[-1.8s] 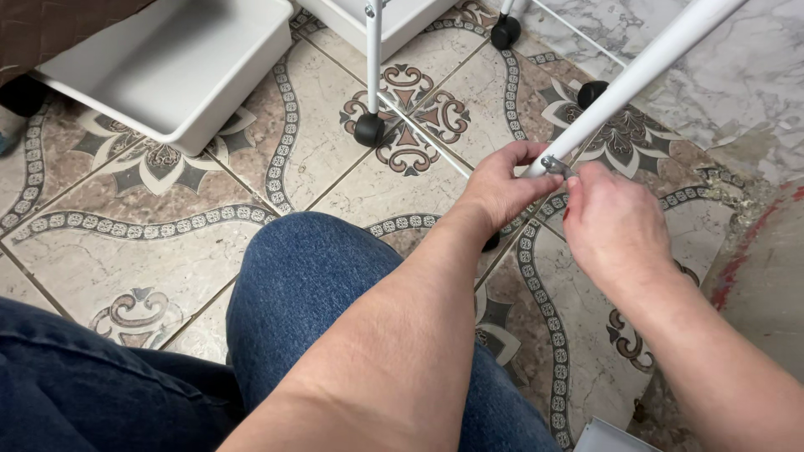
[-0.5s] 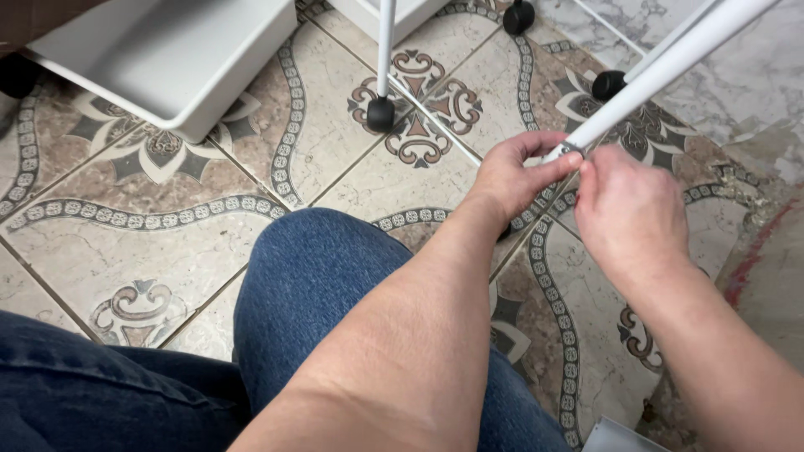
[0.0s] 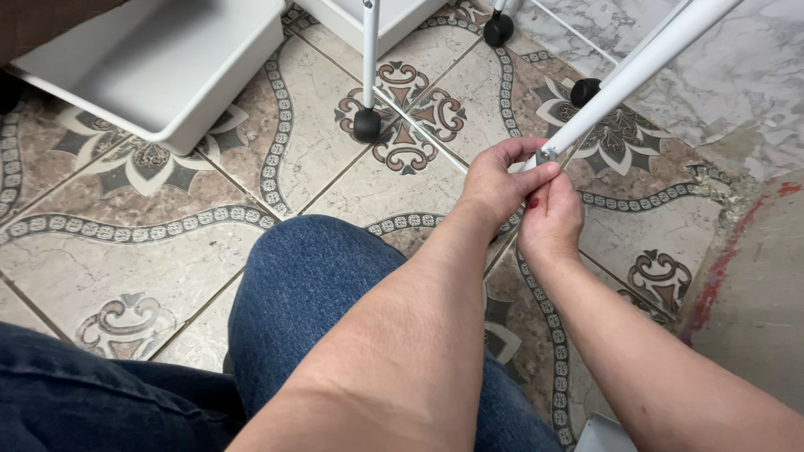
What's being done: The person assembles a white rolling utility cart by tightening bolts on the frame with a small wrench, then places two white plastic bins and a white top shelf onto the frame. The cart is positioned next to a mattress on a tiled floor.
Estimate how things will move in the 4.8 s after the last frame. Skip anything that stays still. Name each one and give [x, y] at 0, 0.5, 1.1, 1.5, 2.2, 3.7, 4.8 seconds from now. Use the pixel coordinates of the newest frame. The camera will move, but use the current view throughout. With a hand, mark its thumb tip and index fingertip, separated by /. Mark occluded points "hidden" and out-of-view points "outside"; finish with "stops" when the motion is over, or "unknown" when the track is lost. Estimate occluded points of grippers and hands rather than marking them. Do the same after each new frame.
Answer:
white metal rolling cart frame: [601, 105] [594, 105] [588, 116] [584, 119] [589, 118] [575, 126] [577, 116]
left hand: [557, 170]/[546, 147] [567, 179]/[546, 144] [567, 180]/[546, 150] [577, 178]/[547, 147] [573, 171]/[548, 147] [580, 169]/[545, 151] [579, 159]/[546, 144]
right hand: [543, 175]/[536, 183] [561, 185]/[572, 183] [544, 178]/[536, 181] [558, 198]/[566, 185] [565, 178]/[561, 180] [536, 182]/[537, 182] [530, 167]/[522, 171]

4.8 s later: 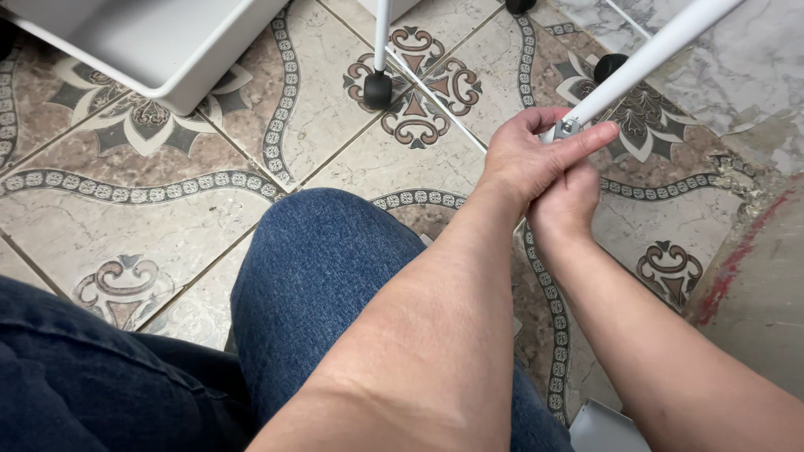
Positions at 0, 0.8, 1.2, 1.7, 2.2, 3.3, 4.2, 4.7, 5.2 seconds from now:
white metal rolling cart frame: [611, 88] [617, 89] [621, 91] [629, 85] [629, 74] [620, 79] [631, 70] [627, 67] [629, 63]
small flat metal wrench: [567, 129] [573, 128] [580, 129] [579, 126] [579, 118] [570, 123] [575, 119] [572, 117] [579, 114]
left hand: [611, 135]/[570, 119] [614, 125]/[573, 120] [618, 136]/[581, 125] [620, 122]/[578, 119] [617, 119]/[573, 113] [616, 120]/[572, 112] [617, 117]/[570, 111] [620, 122]/[573, 106] [616, 115]/[571, 105]
right hand: [553, 142]/[542, 146] [576, 146]/[574, 152] [587, 168]/[595, 169] [596, 149]/[605, 161] [591, 160]/[598, 166] [573, 130]/[553, 129] [590, 142]/[601, 155] [574, 150]/[571, 157] [607, 141]/[615, 147]

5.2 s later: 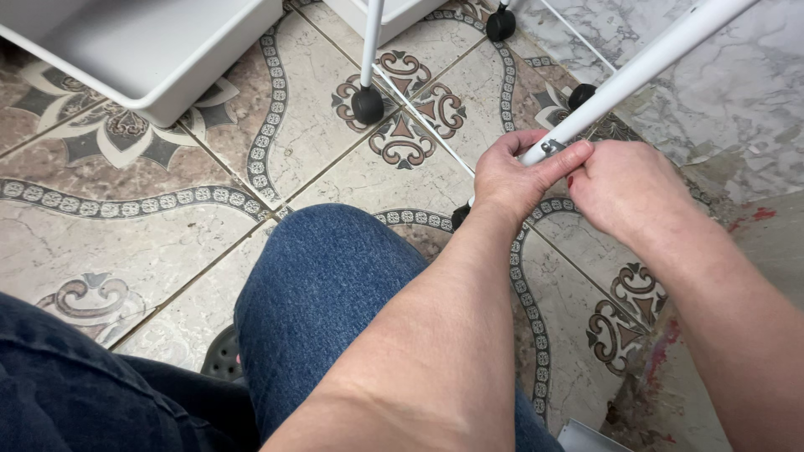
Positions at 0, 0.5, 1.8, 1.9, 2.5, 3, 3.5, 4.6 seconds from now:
white metal rolling cart frame: [598, 105] [592, 110] [589, 108] [587, 109] [583, 117] [582, 118] [578, 117] [601, 117]
small flat metal wrench: [554, 148] [546, 147] [549, 143] [550, 143] [551, 147] [549, 150] [548, 150] [683, 194]
left hand: [588, 152]/[547, 140] [587, 140]/[548, 143] [583, 139]/[545, 135] [588, 138]/[547, 133] [570, 153]/[556, 137] [577, 154]/[550, 142] [589, 158]/[550, 141] [589, 152]/[542, 158]
right hand: [580, 174]/[588, 180] [566, 170]/[577, 181] [570, 170]/[586, 183] [566, 170]/[581, 182] [563, 167]/[572, 188] [553, 162]/[559, 171] [551, 157]/[548, 171] [656, 191]/[657, 219]

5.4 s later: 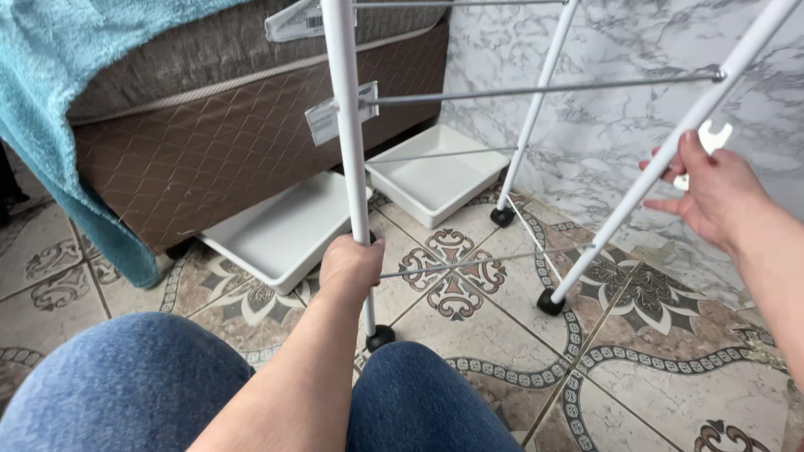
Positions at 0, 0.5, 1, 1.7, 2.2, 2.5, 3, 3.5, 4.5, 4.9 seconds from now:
white metal rolling cart frame: [502, 157] [563, 162] [656, 127] [670, 154] [640, 113] [734, 51] stops
small flat metal wrench: [703, 148] [790, 198] outside outside [598, 243] [493, 241] [374, 239] [362, 273] stops
white plastic bin: [286, 229] [286, 229] [286, 229] [286, 229] [286, 229] [286, 229] [286, 229] [276, 219] [273, 206] [333, 160]
left hand: [382, 241]/[369, 259] [422, 216]/[407, 237] [501, 174]/[472, 174] [523, 150]/[502, 139] [476, 196]/[467, 201] [424, 224]/[418, 227] [326, 256]/[302, 253] [297, 277]/[294, 264] [301, 230]/[299, 219] [313, 136]/[310, 139]
right hand: [688, 132]/[672, 162] outside/[786, 244] outside outside [704, 200]/[695, 233] [510, 158]/[507, 185] [372, 247]/[372, 249] [361, 275]/[361, 272] [342, 230]/[344, 243] [333, 135]/[324, 158]

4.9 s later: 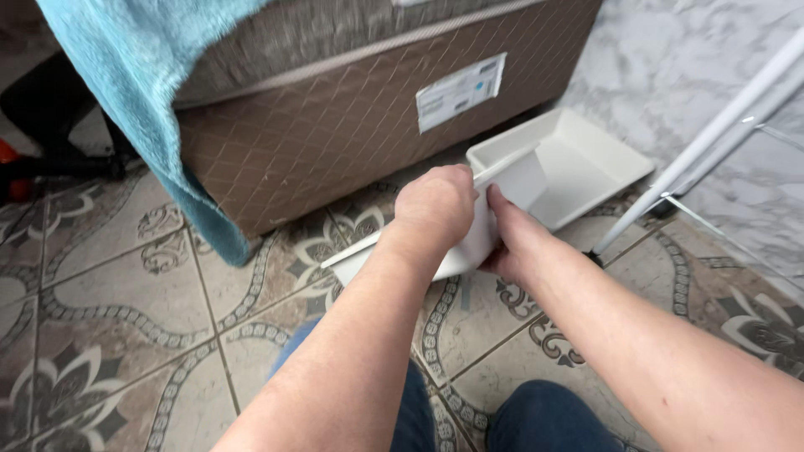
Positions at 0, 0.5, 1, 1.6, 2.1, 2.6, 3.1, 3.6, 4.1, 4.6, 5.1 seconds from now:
white plastic bin: [484, 213] [444, 243] [559, 294] outside outside outside outside outside outside outside outside
left hand: [475, 195]/[466, 192] [502, 247]/[489, 232] [592, 337]/[591, 330] outside/[618, 247] unknown
right hand: [495, 187]/[468, 204] [526, 245]/[489, 254] [664, 330]/[608, 353] outside unknown

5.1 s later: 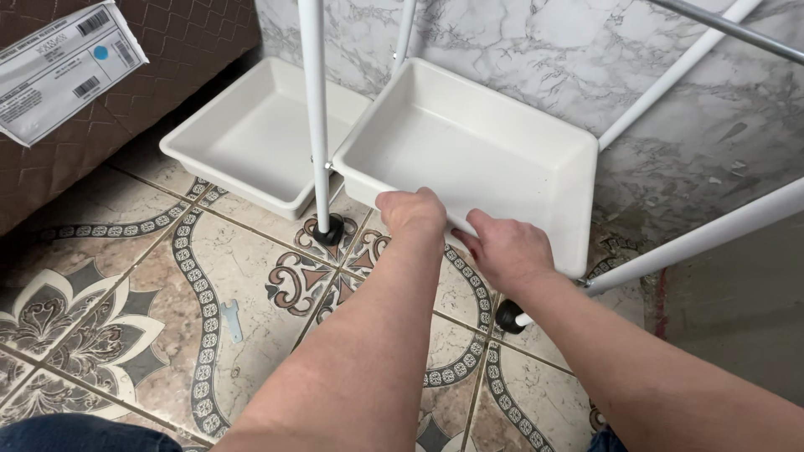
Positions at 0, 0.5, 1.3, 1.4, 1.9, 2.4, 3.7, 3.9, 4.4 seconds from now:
white plastic bin: [467, 163] [483, 162] [457, 148] [457, 148] [457, 148] [457, 148] [457, 148] [457, 148] hidden
white plastic bin: [258, 136] [258, 136] [240, 147] [226, 164] [165, 224] [138, 214] hidden hidden hidden
left hand: [422, 195]/[397, 201] [420, 189]/[414, 207] [194, 327]/[199, 333] [196, 331]/[199, 331] [178, 341]/[154, 298] [124, 303]/[118, 269] unknown
right hand: [459, 234]/[477, 234] [433, 219]/[461, 197] [236, 263]/[226, 231] [229, 280]/[214, 251] [180, 334]/[185, 335] [153, 286]/[104, 256] unknown

